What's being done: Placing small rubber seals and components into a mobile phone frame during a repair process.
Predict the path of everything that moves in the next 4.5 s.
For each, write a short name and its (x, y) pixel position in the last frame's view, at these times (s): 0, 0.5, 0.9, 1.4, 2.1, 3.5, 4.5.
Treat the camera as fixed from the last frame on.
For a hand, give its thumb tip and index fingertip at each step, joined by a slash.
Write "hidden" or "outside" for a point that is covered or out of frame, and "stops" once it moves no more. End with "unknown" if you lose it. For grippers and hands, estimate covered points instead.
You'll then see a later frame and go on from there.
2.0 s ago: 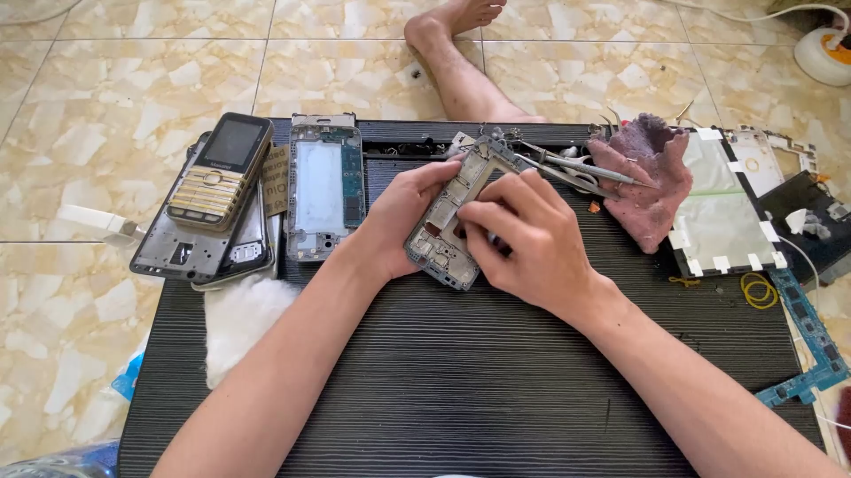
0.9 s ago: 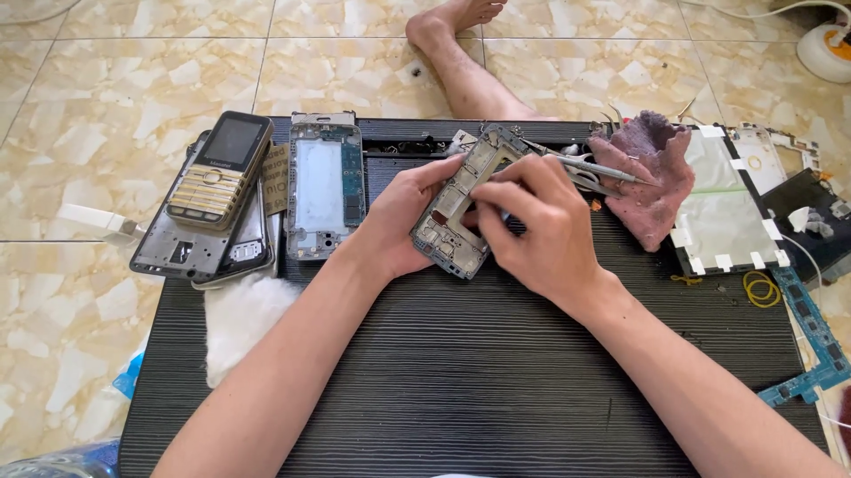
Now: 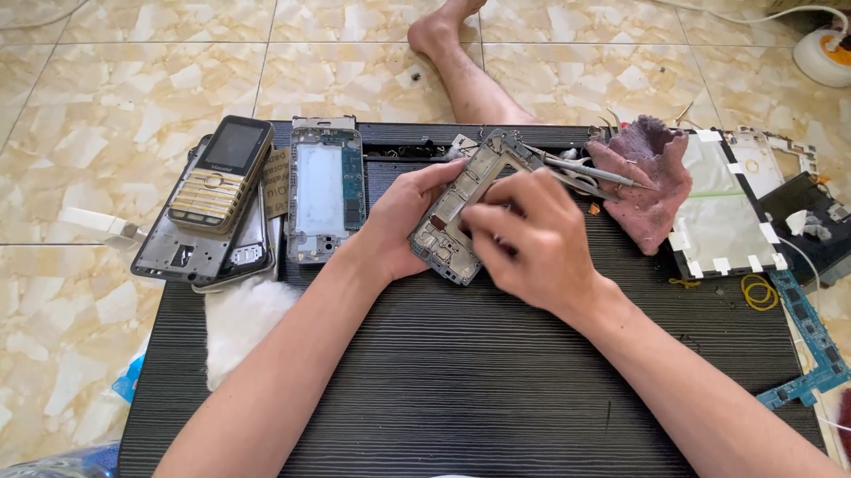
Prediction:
left hand: (453, 166)/(467, 164) (453, 157)/(471, 164) (459, 160)/(473, 167) (453, 161)/(470, 166) (449, 168)/(471, 164) (451, 166)/(478, 146) (452, 167)/(480, 146)
right hand: (475, 214)/(464, 218) (473, 208)/(463, 213) (486, 191)/(477, 188) (474, 204)/(466, 208) (477, 205)/(466, 207) (485, 199)/(473, 199) (490, 196)/(479, 197)

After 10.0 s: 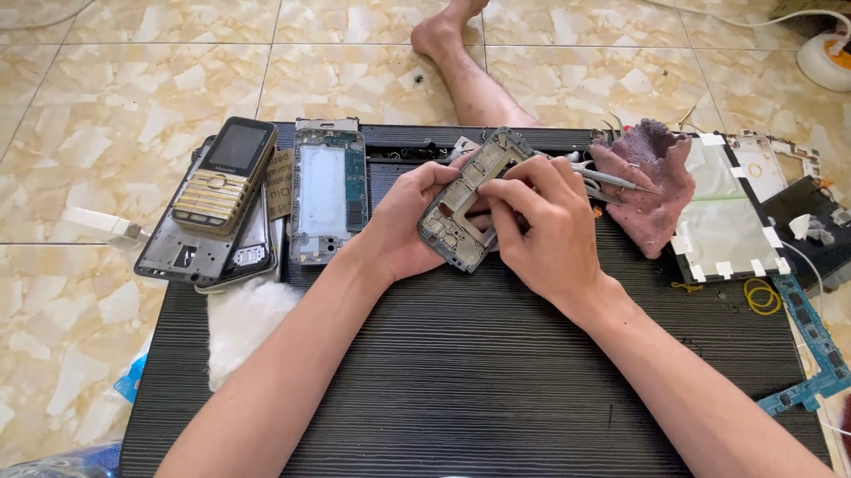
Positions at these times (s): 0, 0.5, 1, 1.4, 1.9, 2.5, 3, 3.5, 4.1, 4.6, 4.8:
right hand: (496, 190)/(482, 190) (492, 192)/(480, 192) (491, 191)/(485, 184) (475, 205)/(464, 209) (482, 202)/(468, 209) (486, 198)/(473, 203) (479, 207)/(465, 214) (477, 216)/(459, 222) (491, 195)/(478, 199) (497, 190)/(484, 191) (485, 203)/(467, 208)

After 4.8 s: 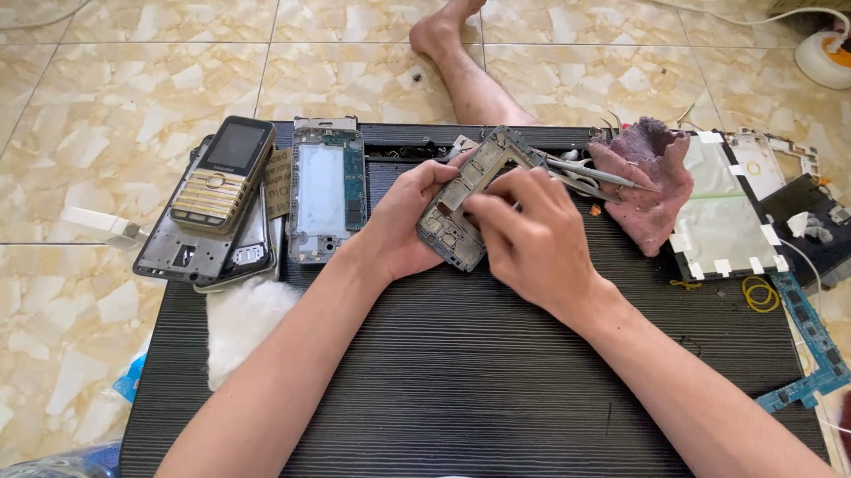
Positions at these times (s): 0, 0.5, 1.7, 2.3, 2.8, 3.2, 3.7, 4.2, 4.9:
gray metal phone frame: (480, 199) (479, 200) (480, 201) (492, 190) (493, 191) (493, 194) (494, 195) (494, 194) (507, 196)
left hand: (449, 173)/(479, 143) (449, 172)/(480, 141) (453, 170)/(478, 151) (447, 148)/(480, 156) (453, 154)/(483, 158) (454, 160)/(481, 158) (457, 157)/(483, 156) (451, 143)/(485, 158) (454, 143)/(490, 166)
right hand: (484, 203)/(467, 207) (482, 209)/(462, 214) (498, 189)/(486, 189) (480, 198)/(464, 201) (486, 198)/(474, 200) (476, 206)/(463, 211) (479, 206)/(466, 211) (493, 189)/(476, 190) (495, 188)/(480, 188)

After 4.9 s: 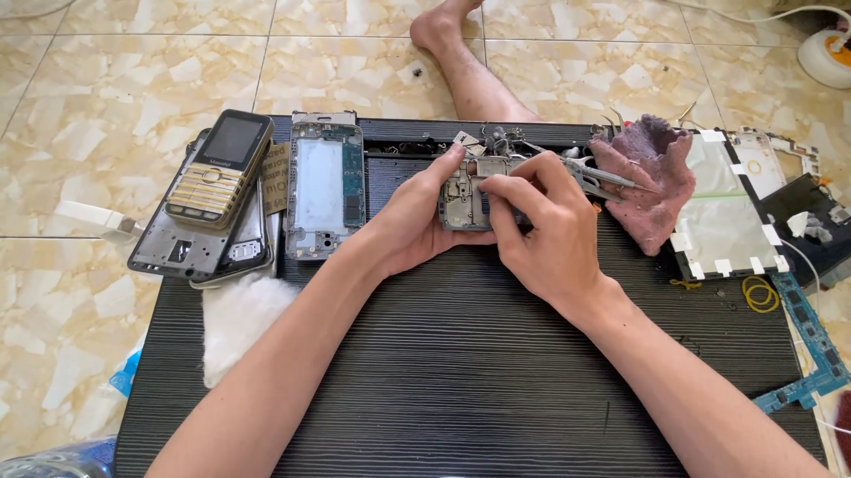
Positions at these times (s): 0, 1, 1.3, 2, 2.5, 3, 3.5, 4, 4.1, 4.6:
left hand: (457, 140)/(493, 164) (460, 144)/(492, 170) (460, 146)/(495, 171) (458, 145)/(493, 166) (458, 143)/(495, 165) (456, 145)/(491, 166) (451, 136)/(487, 159) (447, 151)/(481, 151) (448, 156)/(477, 152) (453, 156)/(482, 149)

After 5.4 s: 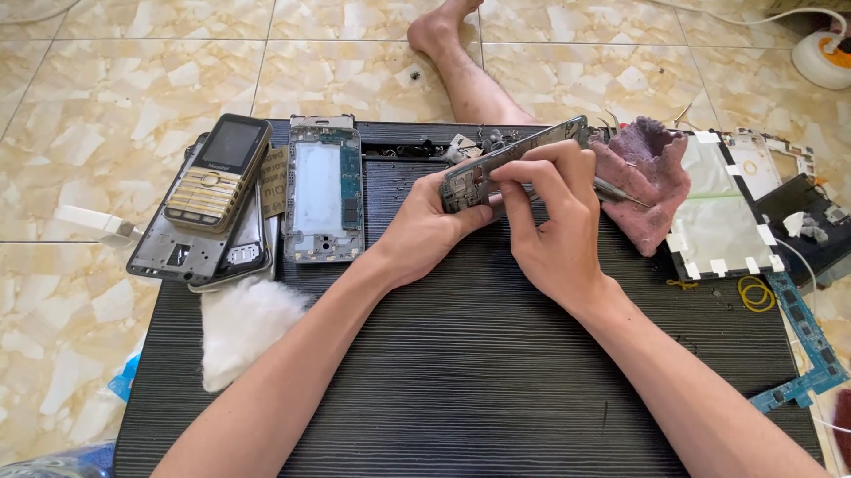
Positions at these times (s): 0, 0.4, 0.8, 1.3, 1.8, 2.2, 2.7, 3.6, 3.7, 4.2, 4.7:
gray metal phone frame: (512, 169) (513, 173) (515, 175) (515, 174) (515, 176) (513, 173) (496, 182) (458, 218) (455, 222) (453, 231) (454, 234)
left hand: (493, 216)/(504, 181) (495, 219)/(514, 182) (495, 221)/(513, 184) (497, 220)/(515, 183) (498, 219)/(514, 190) (493, 219)/(507, 185) (473, 180)/(471, 165) (472, 179)/(466, 152) (471, 184)/(463, 136) (466, 193)/(464, 140) (469, 198)/(472, 143)
right hand: (505, 172)/(490, 173) (506, 172)/(491, 178) (496, 178)/(490, 181) (502, 174)/(494, 180) (491, 181)/(480, 183) (488, 179)/(478, 184) (516, 168)/(506, 166) (509, 179)/(510, 165) (509, 180)/(511, 167) (508, 178)/(518, 169) (506, 192)/(522, 182)

